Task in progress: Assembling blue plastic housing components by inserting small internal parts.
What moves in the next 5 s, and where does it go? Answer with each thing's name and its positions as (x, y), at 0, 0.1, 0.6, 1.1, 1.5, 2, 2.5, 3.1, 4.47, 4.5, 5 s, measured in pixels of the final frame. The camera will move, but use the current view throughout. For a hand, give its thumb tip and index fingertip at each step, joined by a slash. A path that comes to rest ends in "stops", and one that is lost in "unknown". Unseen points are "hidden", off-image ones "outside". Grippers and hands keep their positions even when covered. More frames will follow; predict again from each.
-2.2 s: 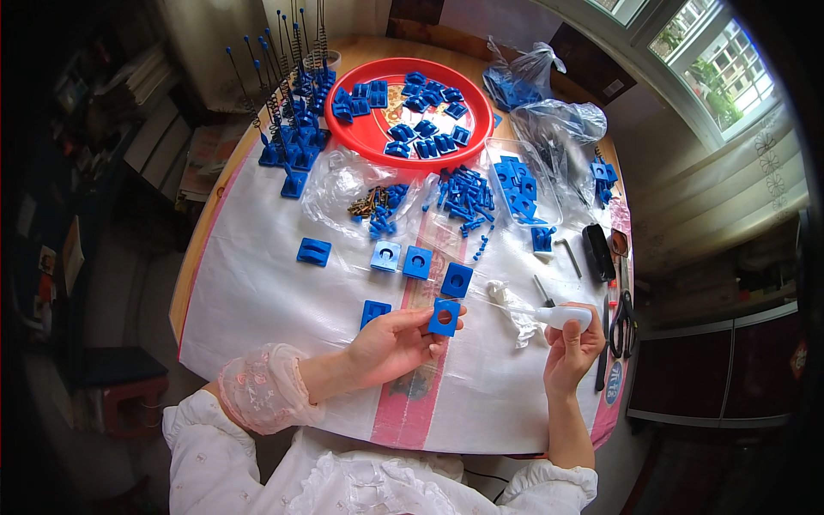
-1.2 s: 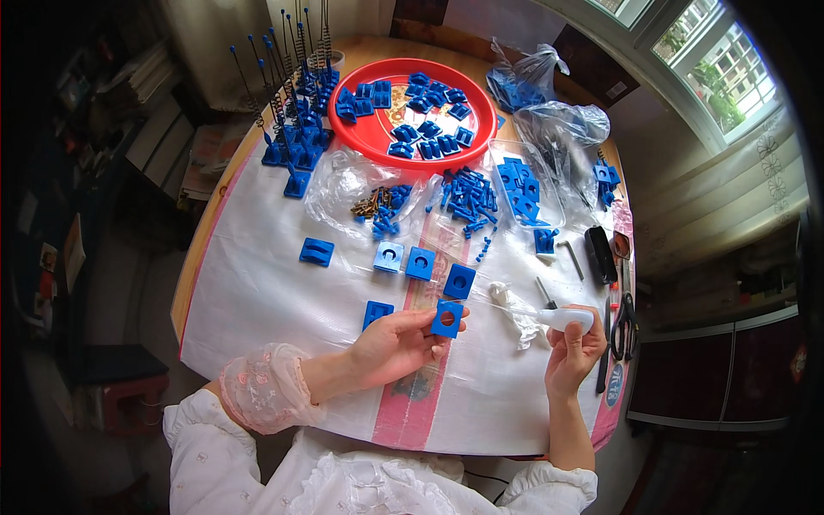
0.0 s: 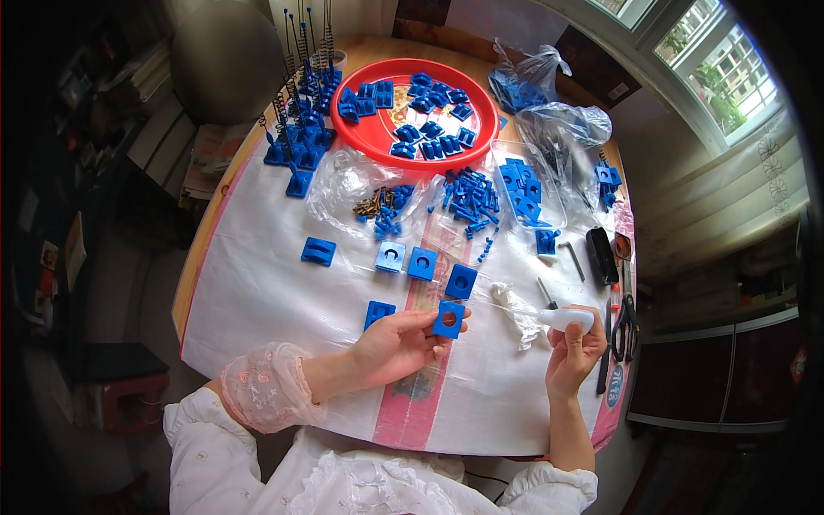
left hand: (436, 310)/(464, 308) (436, 310)/(464, 307) (435, 310)/(463, 309) (436, 309)/(464, 309) (435, 309)/(464, 309) (436, 310)/(465, 308) (436, 309)/(464, 308) (427, 293)/(450, 295) stops
right hand: (576, 321)/(567, 314) (576, 321)/(567, 314) (577, 321)/(567, 313) (577, 320)/(567, 314) (578, 319)/(568, 313) (577, 319)/(569, 314) (578, 319)/(570, 313) (592, 316)/(579, 311) stops

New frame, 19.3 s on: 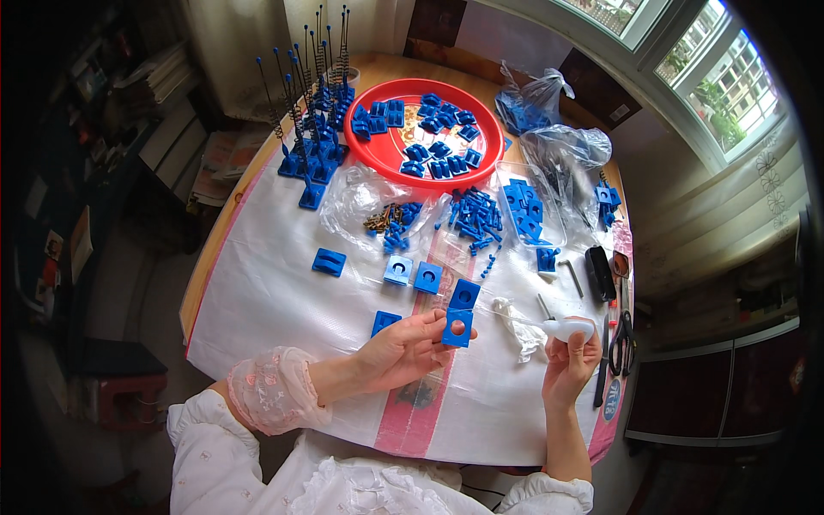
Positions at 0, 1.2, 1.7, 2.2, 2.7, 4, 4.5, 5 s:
small white glue bottle with thin nozzle: (570, 330) (571, 329) (571, 329) (571, 329) (572, 330) (580, 327) (582, 326) (608, 313)
right hand: (580, 332)/(567, 326) (581, 332)/(568, 326) (582, 331)/(568, 325) (581, 332)/(568, 326) (582, 331)/(568, 326) (591, 328)/(577, 324) (594, 329)/(579, 321) (618, 311)/(608, 305)

